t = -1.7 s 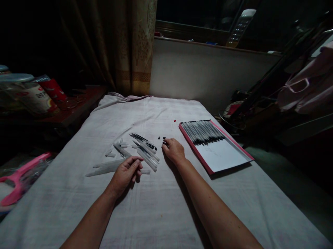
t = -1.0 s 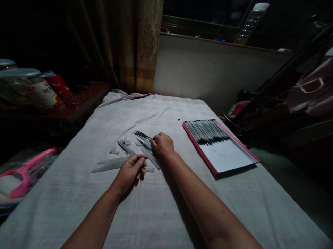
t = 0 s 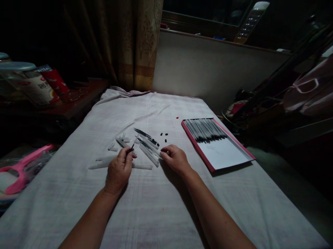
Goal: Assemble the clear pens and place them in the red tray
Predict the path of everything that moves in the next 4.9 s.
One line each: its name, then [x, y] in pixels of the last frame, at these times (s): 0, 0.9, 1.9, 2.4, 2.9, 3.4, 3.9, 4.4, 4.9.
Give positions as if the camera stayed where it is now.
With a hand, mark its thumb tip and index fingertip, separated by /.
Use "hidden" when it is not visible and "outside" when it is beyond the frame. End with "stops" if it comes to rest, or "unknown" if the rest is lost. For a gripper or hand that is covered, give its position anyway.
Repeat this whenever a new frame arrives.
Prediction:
clear pen barrel: [150, 148] [152, 147] [168, 156] [165, 153] [164, 151] [162, 152] [151, 157] [127, 148] [137, 159]
black ink refill: [133, 145] [135, 154] [140, 155] [147, 156] [153, 151] [148, 151] hidden hidden hidden
left hand: [131, 153]/[132, 150] [137, 156]/[140, 153] [139, 152]/[134, 153] [144, 156]/[141, 155] [148, 159]/[145, 152] [147, 161]/[147, 153] [146, 159]/[147, 155] [131, 150]/[131, 147] [143, 161]/[146, 154]
right hand: [162, 153]/[160, 153] [162, 152]/[162, 152] [156, 158]/[159, 156] [154, 156]/[155, 155] [160, 148]/[161, 152] [161, 154]/[159, 152] [151, 160]/[150, 164] [167, 143]/[166, 142] [164, 147]/[164, 145]

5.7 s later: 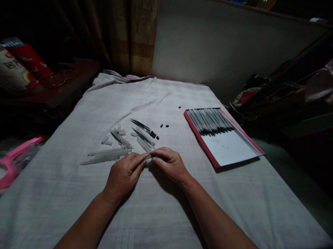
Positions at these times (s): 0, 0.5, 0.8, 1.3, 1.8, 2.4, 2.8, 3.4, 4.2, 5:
clear pen barrel: [140, 159] [141, 161] [142, 161] [142, 161] [142, 161] [142, 160] [151, 153] [149, 152] [163, 140] [151, 151]
small black end plug: [152, 156] [153, 156] [153, 156] [153, 157] [153, 158] [160, 153] [165, 150] [166, 151] hidden hidden
clear pen cap: hidden hidden hidden hidden hidden hidden hidden hidden [132, 131] [138, 151]
left hand: [145, 162]/[150, 154] [147, 164]/[152, 157] [147, 164]/[151, 157] [147, 164]/[151, 157] [147, 164]/[151, 157] [147, 164]/[150, 156] [139, 157]/[139, 159] [140, 156]/[139, 155] [134, 134]/[135, 133] [140, 153]/[141, 150]
right hand: [153, 158]/[149, 155] [154, 158]/[151, 158] [154, 158]/[153, 162] [155, 160]/[153, 158] [155, 159]/[152, 158] [156, 158]/[155, 162] [166, 149]/[166, 152] [162, 149]/[161, 145] [170, 144]/[167, 144] [164, 153]/[161, 154]

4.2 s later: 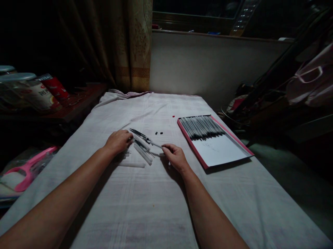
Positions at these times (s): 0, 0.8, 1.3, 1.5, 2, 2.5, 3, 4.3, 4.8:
clear pen barrel: [156, 145] [145, 155] [144, 160] [143, 161] [144, 158] [199, 126] [189, 124] hidden hidden
clear pen cap: [130, 139] [134, 155] [135, 161] [134, 161] [136, 158] hidden hidden hidden hidden
clear pen barrel: [143, 154] [143, 154] [143, 154] [143, 154] [143, 154] [143, 154] [143, 154] [144, 160] [144, 162]
left hand: [132, 141]/[133, 140] [135, 157]/[137, 155] [135, 161]/[138, 160] [134, 161]/[137, 161] [135, 158]/[137, 155] [124, 150]/[126, 146] [121, 148]/[123, 144] [138, 163]/[142, 155] [136, 168]/[137, 164]
right hand: [162, 148]/[160, 148] [156, 156]/[154, 157] [153, 160]/[150, 162] [151, 161]/[149, 164] [154, 159]/[152, 163] [199, 125]/[199, 127] [185, 125]/[183, 125] [150, 161]/[149, 159] [156, 162]/[152, 157]

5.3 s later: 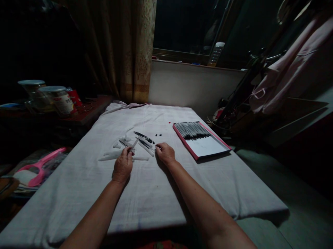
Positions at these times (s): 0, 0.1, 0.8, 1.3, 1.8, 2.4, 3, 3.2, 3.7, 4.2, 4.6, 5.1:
clear pen barrel: [133, 145] [134, 146] [135, 150] [136, 152] [137, 153] [137, 152] [139, 152] [135, 147] [137, 150] [146, 153] stops
black ink refill: [145, 145] [146, 145] [153, 147] [158, 148] [156, 149] [158, 148] [144, 150] hidden hidden hidden hidden hidden
small black end plug: [160, 135] [160, 135] [160, 135] [160, 135] [160, 135] [160, 135] [160, 135] [160, 137] [157, 142] [154, 149] [154, 151] [153, 153]
left hand: [130, 153]/[131, 148] [130, 153]/[131, 149] [132, 154]/[134, 151] [132, 155]/[134, 152] [132, 155]/[134, 152] [132, 155]/[135, 152] [135, 155]/[138, 152] [133, 154]/[134, 151] [135, 155]/[135, 153] [139, 159]/[140, 157] stops
right hand: [157, 148]/[155, 148] [154, 148]/[154, 149] [163, 147]/[162, 148] [168, 145]/[169, 147] [168, 146]/[168, 148] [169, 145]/[170, 147] [148, 150]/[144, 147] [156, 138]/[154, 138] [161, 137]/[159, 137] [154, 150]/[154, 148] [154, 151]/[152, 149] [154, 153]/[151, 151]

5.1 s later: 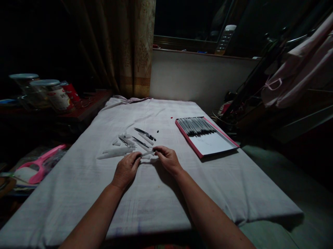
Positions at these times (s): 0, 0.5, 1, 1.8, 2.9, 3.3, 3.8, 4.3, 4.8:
clear pen barrel: [146, 154] [148, 155] [148, 156] [149, 156] [148, 156] [149, 158] [148, 156] [151, 155] [153, 148]
left hand: [139, 158]/[141, 155] [140, 159]/[143, 156] [141, 160]/[144, 157] [142, 160]/[144, 158] [142, 160]/[144, 158] [143, 161]/[145, 159] [142, 161]/[144, 157] [144, 161]/[146, 157] [118, 139]/[115, 139]
right hand: [155, 152]/[152, 149] [156, 151]/[157, 161] [157, 155]/[153, 155] [157, 154]/[157, 158] [157, 155]/[156, 157] [157, 154]/[159, 161] [156, 152]/[159, 160] [158, 151]/[157, 155] [161, 148]/[159, 149]

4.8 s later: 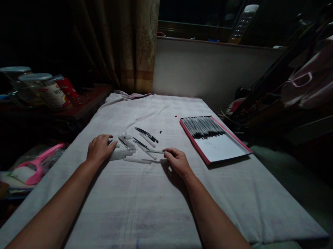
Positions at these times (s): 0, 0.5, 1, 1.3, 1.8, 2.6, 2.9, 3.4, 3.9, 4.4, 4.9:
clear pen barrel: [155, 151] [154, 150] [149, 156] [150, 162] [148, 162] [201, 128] [198, 123] hidden hidden hidden hidden
clear pen cap: hidden [126, 148] [134, 157] [140, 162] [139, 162] hidden hidden hidden hidden hidden hidden
clear pen barrel: [148, 140] [148, 140] [148, 140] [148, 140] [148, 140] [148, 140] [148, 140] [147, 140] [139, 154] [134, 146] [136, 148]
black ink refill: hidden hidden hidden hidden hidden hidden hidden [143, 130] [143, 130] [144, 131] [150, 139]
left hand: [117, 141]/[114, 139] [125, 148]/[126, 147] [136, 158]/[137, 157] [140, 163]/[142, 162] [140, 163]/[141, 163] [136, 153]/[136, 151] [136, 153]/[137, 151] [135, 153]/[137, 152] [133, 156]/[135, 149] [129, 153]/[131, 149] [128, 153]/[132, 149]
right hand: [164, 153]/[161, 152] [166, 152]/[163, 151] [163, 156]/[160, 156] [159, 162]/[156, 163] [157, 163]/[154, 168] [201, 127]/[202, 127] [197, 123]/[195, 122] [154, 144]/[155, 145] [150, 151]/[148, 153] [149, 136]/[150, 136] [159, 134]/[158, 135]

